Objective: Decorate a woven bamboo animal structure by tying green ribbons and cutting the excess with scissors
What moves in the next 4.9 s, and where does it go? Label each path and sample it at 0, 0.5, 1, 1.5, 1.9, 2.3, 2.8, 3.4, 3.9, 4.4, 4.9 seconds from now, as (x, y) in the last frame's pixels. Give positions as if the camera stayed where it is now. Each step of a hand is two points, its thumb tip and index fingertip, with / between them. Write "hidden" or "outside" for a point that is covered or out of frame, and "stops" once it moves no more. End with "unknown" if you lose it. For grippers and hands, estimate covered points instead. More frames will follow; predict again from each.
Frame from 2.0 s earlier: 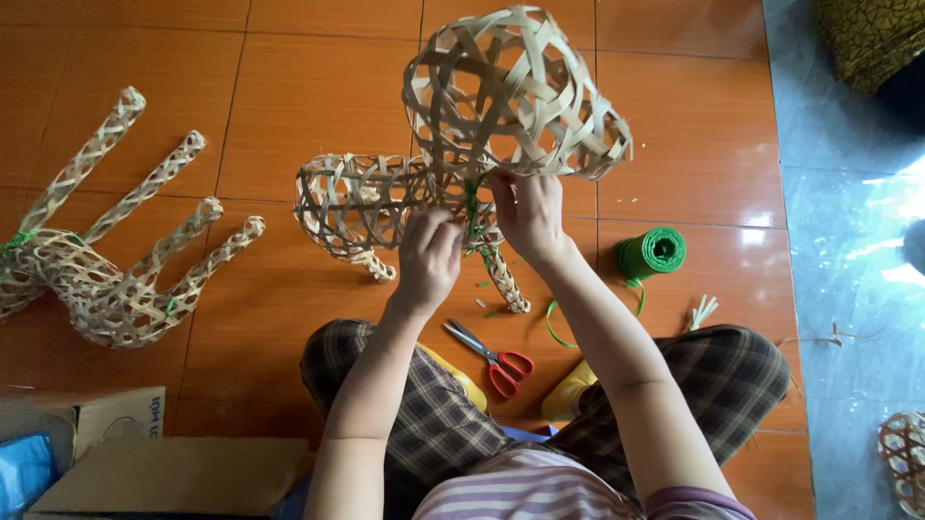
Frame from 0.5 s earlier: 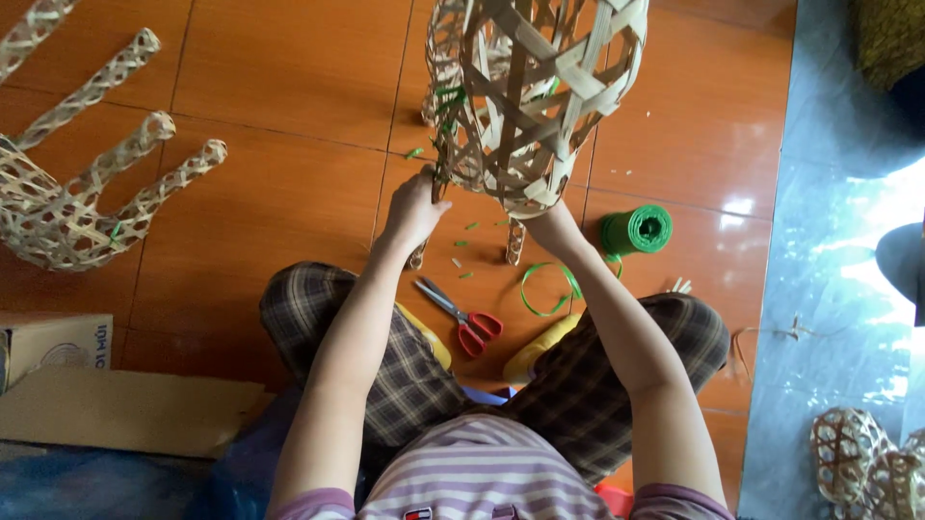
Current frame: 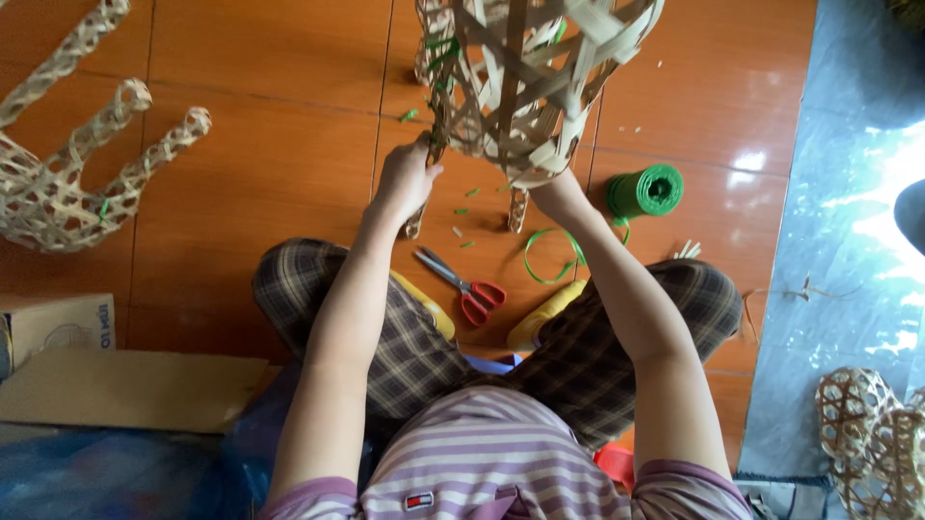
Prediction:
woven bamboo horse figure: (506, 72) (500, 98) (517, 114) (504, 123) (504, 132) (508, 133) (517, 133) (522, 136) (477, 119) (452, 125) (443, 101)
left hand: (438, 168)/(431, 143) (434, 157)/(432, 149) (438, 150)/(438, 145) (427, 159)/(419, 122) (420, 156)/(420, 134) (429, 153)/(424, 112) (428, 143)/(431, 130) (433, 153)/(431, 113) (479, 151)/(488, 141) (506, 117)/(506, 94) (507, 142)/(490, 72)
right hand: (515, 173)/(511, 150) (524, 180)/(518, 164) (521, 175)/(518, 161) (540, 172)/(538, 153) (546, 167)/(536, 154) (542, 176)/(537, 161) (527, 174)/(519, 168) (540, 177)/(533, 159) (485, 165)/(480, 152) (474, 168)/(474, 146) (470, 172)/(469, 143)

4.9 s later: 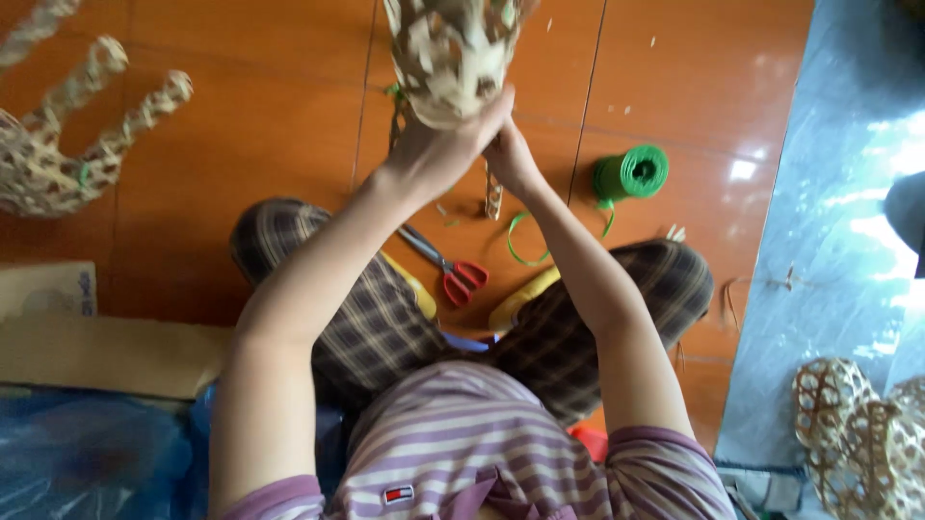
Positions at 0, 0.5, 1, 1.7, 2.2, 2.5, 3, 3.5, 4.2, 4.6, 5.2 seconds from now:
woven bamboo horse figure: (451, 58) outside (484, 14) (496, 61) (503, 68) (501, 71) (529, 18) stops
red-handled scissors: (447, 267) (447, 267) (447, 267) (447, 267) (447, 267) (447, 267) (447, 267) (447, 267) (459, 278) (567, 268) (604, 213)
green ribbon strip: (532, 237) (532, 237) (532, 237) (532, 237) (532, 237) (532, 237) (525, 238) (497, 181) (484, 157) (481, 157) (445, 194)
left hand: (515, 98)/(501, 23) (423, 140)/(420, 113) (421, 148)/(430, 101) (416, 135)/(413, 92) (404, 94)/(395, 40) (409, 143)/(406, 113) (423, 173)/(416, 181) (452, 183)/(454, 186) (412, 155)/(411, 161) (411, 152)/(405, 165) (401, 184)/(405, 192)
right hand: (476, 140)/(476, 110) (542, 117)/(567, 53) outside (535, 152)/(533, 121) (438, 158)/(468, 112) (433, 171)/(450, 140) (477, 278)/(484, 271) (510, 215)/(512, 212) (466, 308)/(464, 278) (559, 254)/(558, 267) (614, 187)/(593, 209)

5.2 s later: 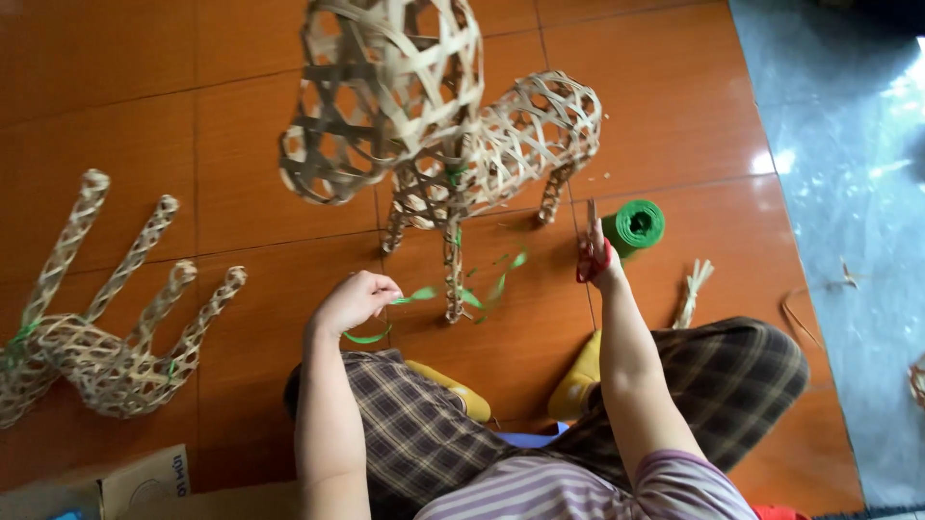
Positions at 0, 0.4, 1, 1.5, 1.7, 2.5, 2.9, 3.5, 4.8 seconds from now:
red-handled scissors: (593, 248) (539, 306) stops
green ribbon strip: (426, 295) (434, 308) (435, 262) (436, 271) (443, 253) (472, 253) (475, 268) (488, 255) (452, 286)
left hand: (393, 296)/(400, 300) (432, 298)/(439, 301) (471, 274)/(461, 276) (468, 278)/(457, 282) (467, 279)/(457, 273) (465, 271)/(458, 253) (468, 267)/(471, 272) (483, 277)/(482, 271) (407, 299)/(411, 319)
right hand: (591, 223)/(583, 247) (504, 277)/(500, 263) (458, 277)/(458, 274) (463, 277)/(467, 279) (467, 281)/(471, 282) (464, 273)/(466, 272) (471, 273)/(472, 268) (480, 254)/(479, 256) (564, 255)/(549, 251)

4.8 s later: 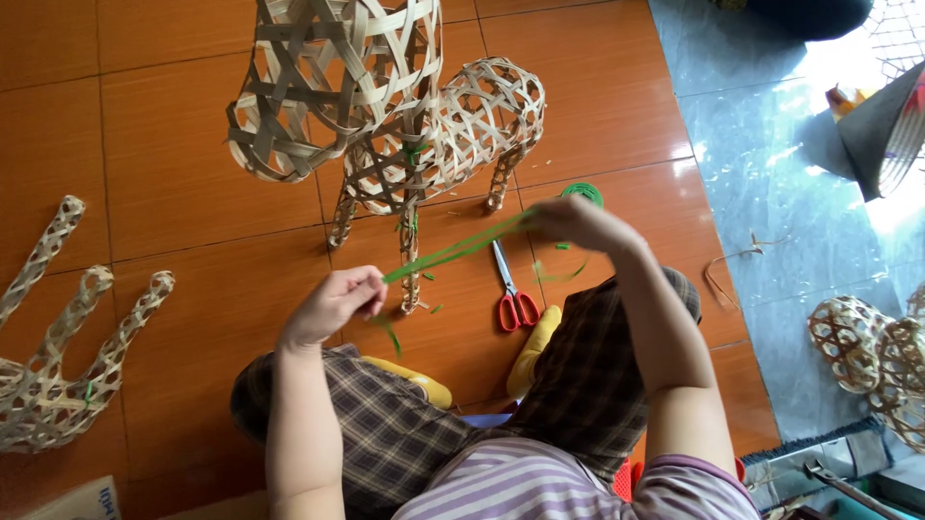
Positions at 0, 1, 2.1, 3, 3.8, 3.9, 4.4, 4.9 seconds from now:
woven bamboo horse figure: (412, 130) (412, 130) (412, 130) (405, 104) (412, 104) (412, 105) (402, 100) (437, 117)
green ribbon strip: (434, 260) (448, 262) (447, 274) (435, 256) (450, 274) (450, 274) (451, 280) (455, 304)
green ribbon strip: (556, 267) (474, 324) (484, 346) stops
left hand: (384, 279)/(389, 300) (425, 286)/(432, 288) (451, 255)/(454, 253) (398, 191)/(373, 185) (396, 189)/(385, 187) (395, 190)/(385, 189) (381, 189)/(375, 190) (362, 199)/(357, 198)
right hand: (538, 226)/(523, 223) (492, 328)/(474, 316) (469, 282)/(475, 288) (434, 204)/(439, 203) (416, 190)/(418, 187) (413, 186)/(416, 183) (421, 186)/(420, 184) (398, 210)/(406, 214)

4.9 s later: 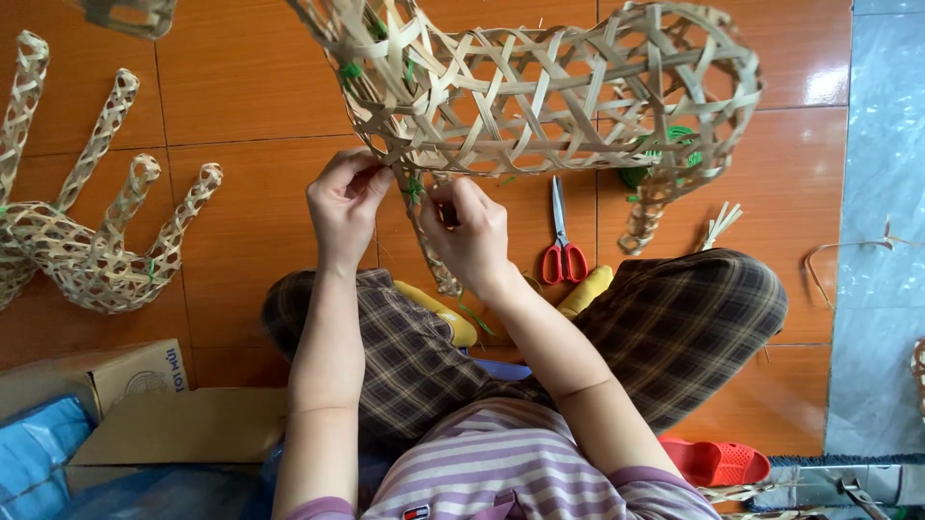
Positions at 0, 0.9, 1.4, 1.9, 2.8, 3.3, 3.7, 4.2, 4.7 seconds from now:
woven bamboo horse figure: (477, 101) (441, 90) (432, 90) (435, 86) (445, 86) (455, 95) (445, 89) (453, 83) (448, 109)
green ribbon strip: (470, 311) (451, 293) (461, 303) (458, 301) (462, 254) (462, 246) (461, 242) (462, 244) (437, 268)
left hand: (391, 168)/(386, 166) (399, 171)/(392, 169) (411, 191)/(399, 180) (425, 191)/(414, 173) (422, 191)/(420, 176) (423, 182)/(431, 169) (404, 186)/(415, 154) (404, 163)/(404, 166) (434, 198)/(427, 199)
right hand: (426, 193)/(432, 201) (430, 190)/(424, 174) (421, 190)/(431, 188) (442, 189)/(445, 170) (446, 182)/(442, 178) (441, 178)/(443, 178) (445, 177)/(442, 169) (451, 175)/(452, 165) (438, 210)/(448, 164)

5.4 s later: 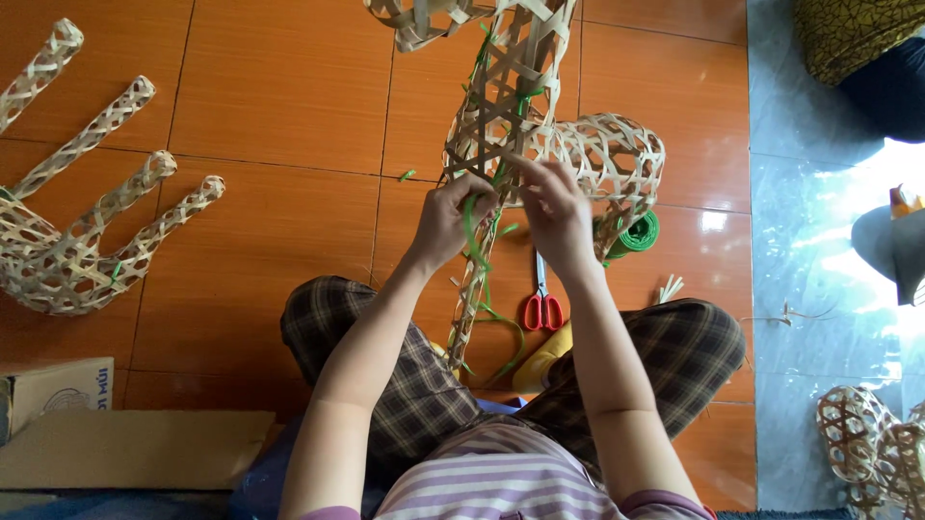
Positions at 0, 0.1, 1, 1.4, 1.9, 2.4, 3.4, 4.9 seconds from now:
woven bamboo horse figure: (528, 137) (530, 136) (482, 153) (474, 137) (465, 123) (467, 126) (455, 131) (463, 134)
green ribbon strip: (473, 246) (459, 240) (467, 275) (455, 268) (445, 244) (427, 244) (472, 214) (576, 270)
left hand: (499, 199)/(498, 200) (496, 201)/(496, 203) (461, 221)/(464, 229) (449, 193)/(450, 194) (422, 175)/(422, 191) (441, 172)/(447, 190) (443, 185)/(444, 180) (447, 186)/(446, 182)
right hand: (518, 182)/(512, 164) (506, 183)/(488, 164) (470, 219)/(461, 198) (466, 194)/(458, 187) (487, 172)/(483, 174) (468, 166)/(466, 177) (463, 183)/(460, 191) (446, 183)/(438, 180)

